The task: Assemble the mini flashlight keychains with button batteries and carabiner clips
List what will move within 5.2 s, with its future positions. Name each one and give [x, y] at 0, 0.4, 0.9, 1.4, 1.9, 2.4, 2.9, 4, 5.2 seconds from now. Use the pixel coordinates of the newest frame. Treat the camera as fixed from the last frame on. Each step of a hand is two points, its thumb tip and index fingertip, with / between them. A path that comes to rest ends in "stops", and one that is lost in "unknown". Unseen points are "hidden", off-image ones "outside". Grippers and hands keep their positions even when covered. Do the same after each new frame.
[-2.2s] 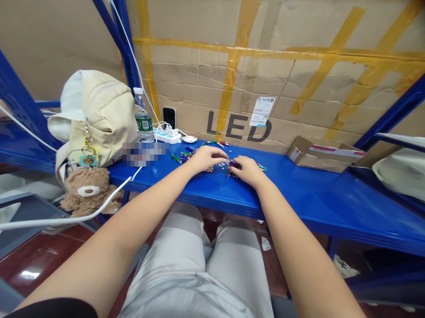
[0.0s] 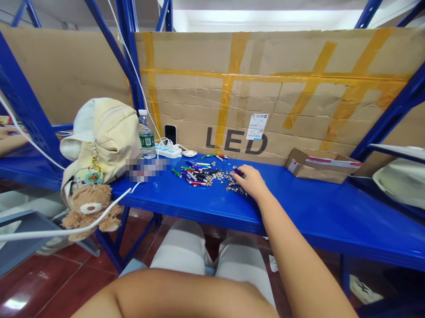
purple mini flashlight: [239, 172] [253, 164] [246, 168] [241, 170] [241, 171] [240, 171] [240, 169] [239, 168] [233, 169]
left hand: outside [232, 177]/[233, 177] [231, 185]/[231, 183] [238, 165]/[237, 159] [240, 168]/[240, 164] [240, 169]/[239, 164] [240, 168]/[237, 164] [238, 165]/[236, 165] [235, 162]/[230, 171]
right hand: [231, 172]/[236, 177] [247, 162]/[250, 171] [241, 166]/[245, 174] [237, 172]/[236, 173] [236, 172]/[234, 173] [237, 172]/[235, 172] [237, 171]/[237, 176] [237, 170]/[238, 170] [235, 170]/[234, 176]

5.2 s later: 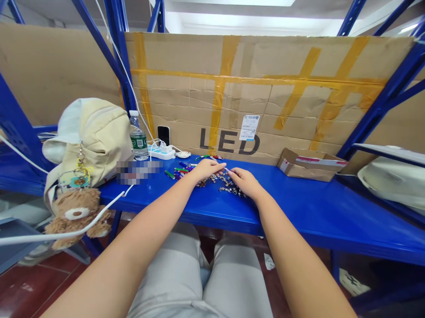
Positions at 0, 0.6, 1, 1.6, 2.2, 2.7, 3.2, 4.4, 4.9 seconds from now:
purple mini flashlight: [226, 170] [226, 170] [224, 164] [216, 165] [220, 166] [223, 168] [223, 168] [216, 172] [216, 158]
small carabiner clip: hidden hidden hidden [251, 176] [248, 164] [230, 168] [229, 169] [220, 176] [220, 161]
left hand: [228, 163]/[223, 172] [229, 165]/[227, 171] [233, 165]/[233, 167] [219, 154]/[222, 157] [220, 159]/[223, 162] [227, 168]/[222, 173] [227, 170]/[223, 174] [222, 168]/[219, 169] [209, 144]/[214, 146]
right hand: [228, 171]/[228, 177] [228, 170]/[226, 174] [231, 163]/[230, 176] [252, 173]/[250, 173] [248, 165]/[248, 168] [231, 168]/[233, 177] [228, 173]/[230, 177] [231, 175]/[231, 173] [234, 174]/[232, 172]

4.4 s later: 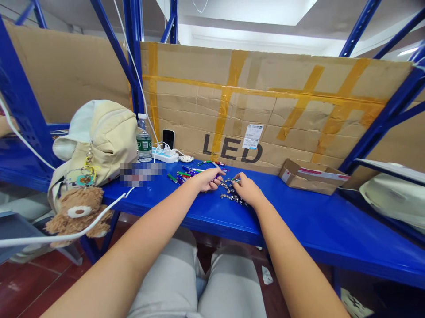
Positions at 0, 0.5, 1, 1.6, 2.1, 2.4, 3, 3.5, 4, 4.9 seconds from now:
purple mini flashlight: [219, 178] [218, 164] stops
small carabiner clip: [222, 182] [222, 168] hidden hidden hidden hidden hidden hidden hidden hidden
dark mini flashlight: hidden hidden [204, 173] [214, 170] [214, 170] [215, 175] [216, 178] [216, 177] [217, 178] [214, 174]
left hand: [225, 174]/[222, 175] [213, 150]/[217, 152] [207, 180]/[205, 179] [220, 176]/[217, 172] [222, 172]/[219, 177] [222, 178]/[221, 180] [223, 182]/[223, 184] [220, 179]/[221, 181] [221, 183]/[220, 185] [219, 176]/[220, 177]
right hand: [233, 182]/[234, 180] [237, 181]/[235, 179] [235, 181]/[234, 184] [227, 185]/[225, 185] [220, 186]/[218, 187] [224, 187]/[222, 187] [229, 179]/[227, 177] [225, 188]/[224, 188] [224, 177]/[224, 177] [219, 197]/[220, 196]

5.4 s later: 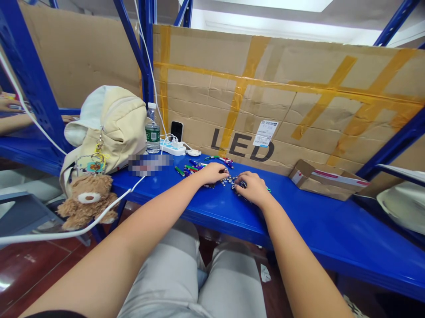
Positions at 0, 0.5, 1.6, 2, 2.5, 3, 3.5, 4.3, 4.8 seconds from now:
right hand: [237, 186]/[235, 185] [226, 185]/[225, 185] [231, 174]/[231, 174] [232, 175]/[232, 170] [227, 186]/[222, 186] [225, 186]/[223, 186] [226, 185]/[222, 184] [230, 174]/[231, 176] [232, 172]/[232, 175]

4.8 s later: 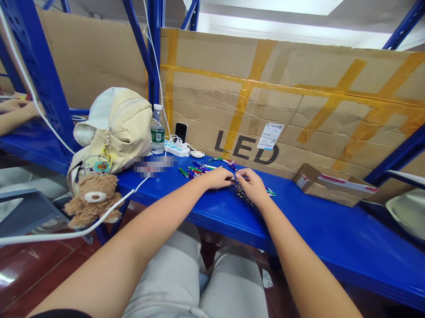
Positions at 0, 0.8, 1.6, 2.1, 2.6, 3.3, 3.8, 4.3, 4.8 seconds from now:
right hand: [237, 175]/[237, 178] [235, 185]/[233, 184] [233, 186]/[229, 185] [235, 186]/[233, 183] [238, 187]/[233, 186] stops

